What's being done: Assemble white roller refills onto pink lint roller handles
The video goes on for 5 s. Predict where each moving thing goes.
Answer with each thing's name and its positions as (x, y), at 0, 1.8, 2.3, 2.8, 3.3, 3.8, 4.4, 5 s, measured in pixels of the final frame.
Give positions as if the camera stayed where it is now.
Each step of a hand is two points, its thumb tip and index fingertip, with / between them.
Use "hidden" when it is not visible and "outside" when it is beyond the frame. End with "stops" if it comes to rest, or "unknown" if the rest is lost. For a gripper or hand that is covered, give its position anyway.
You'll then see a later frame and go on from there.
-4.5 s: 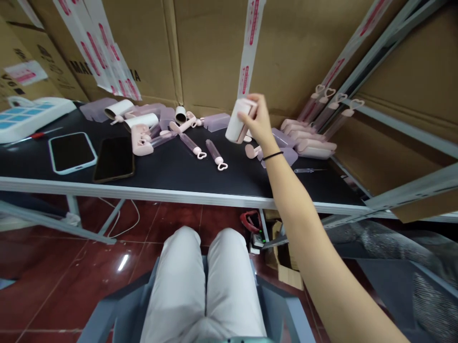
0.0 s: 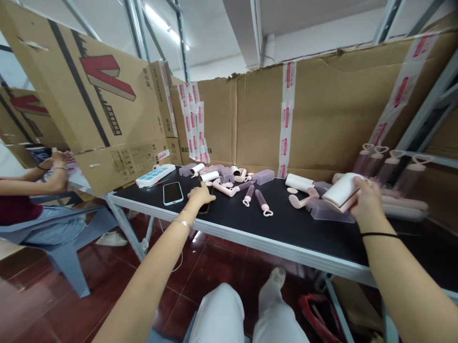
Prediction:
white roller head in pink frame: (343, 192) (344, 192) (321, 188) (300, 184) (282, 180) (254, 170) (258, 172) (249, 167)
left hand: (214, 197)/(202, 186) (193, 203)/(198, 208) (192, 200)/(197, 201) (209, 183)/(212, 187) (287, 195)/(277, 178) (258, 169)/(257, 172) (261, 172)/(260, 175) (253, 167)/(252, 169)

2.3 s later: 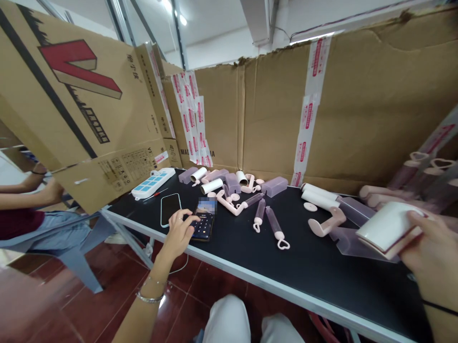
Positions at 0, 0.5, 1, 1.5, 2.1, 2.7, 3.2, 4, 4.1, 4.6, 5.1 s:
white roller head in pink frame: (356, 219) (327, 211) (303, 204) (267, 186) (271, 190) (260, 182) (272, 186) (261, 183) (262, 188) (269, 199) (272, 202)
purple handle with heart loop: (276, 227) (276, 227) (276, 227) (276, 227) (276, 227) (276, 227) (276, 227) (284, 212) (299, 200) (295, 212) (295, 217)
left hand: (192, 225)/(199, 222) (212, 218)/(216, 216) (310, 228)/(295, 199) (271, 187)/(270, 189) (275, 191)/(273, 192) (265, 183)/(263, 185) (281, 189)/(276, 186) (266, 182)/(261, 179) (266, 180)/(262, 180) (274, 185)/(270, 186) (282, 194)/(276, 188)

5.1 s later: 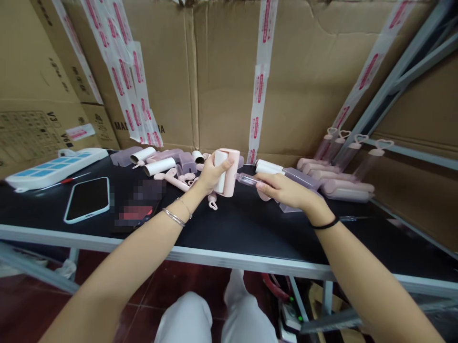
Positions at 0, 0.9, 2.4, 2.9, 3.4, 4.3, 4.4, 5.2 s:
white roller head in pink frame: (226, 171) (227, 171) (312, 156) (285, 164) (265, 162) (348, 199) (350, 200) (360, 199)
purple handle with heart loop: (248, 180) (248, 180) (393, 145) (340, 149) (306, 151) (371, 162) (375, 163) (386, 166)
translucent purple roller cover: (295, 205) (295, 205) (264, 173) (263, 169) (294, 181) (347, 202) (349, 204) (360, 205)
empty pink roller frame: (264, 194) (264, 194) (264, 194) (264, 194) (264, 194) (264, 194) (264, 194) (256, 177)
left hand: (236, 158)/(230, 158) (237, 159)/(228, 157) (272, 179)/(262, 167) (261, 165)/(262, 160) unknown
right hand: (255, 184)/(254, 189) (254, 180)/(257, 176) (372, 138)/(349, 147) (315, 148)/(309, 152) (282, 155)/(276, 158) (355, 181)/(359, 177) (358, 177)/(370, 172) (274, 178)/(275, 165)

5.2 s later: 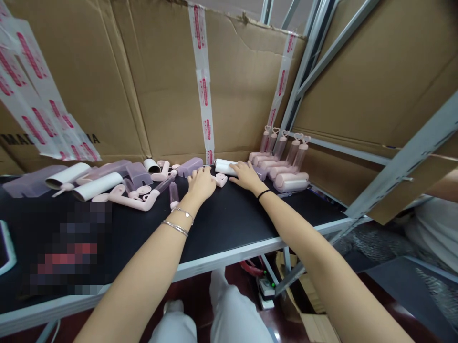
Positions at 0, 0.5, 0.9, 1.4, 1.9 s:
white roller refill: (226, 167) (241, 162) (258, 153) (270, 154) (252, 158)
empty pink roller frame: (215, 179) (214, 184) (191, 183) (188, 177) (188, 177)
left hand: (210, 180)/(209, 170) (216, 174)/(211, 176) (224, 180)/(222, 177) (230, 179)/(226, 178) (223, 182)/(223, 181)
right hand: (232, 177)/(231, 165) (240, 164)/(242, 156) (243, 156)/(248, 147) (251, 157)/(255, 149) (247, 160)/(250, 157)

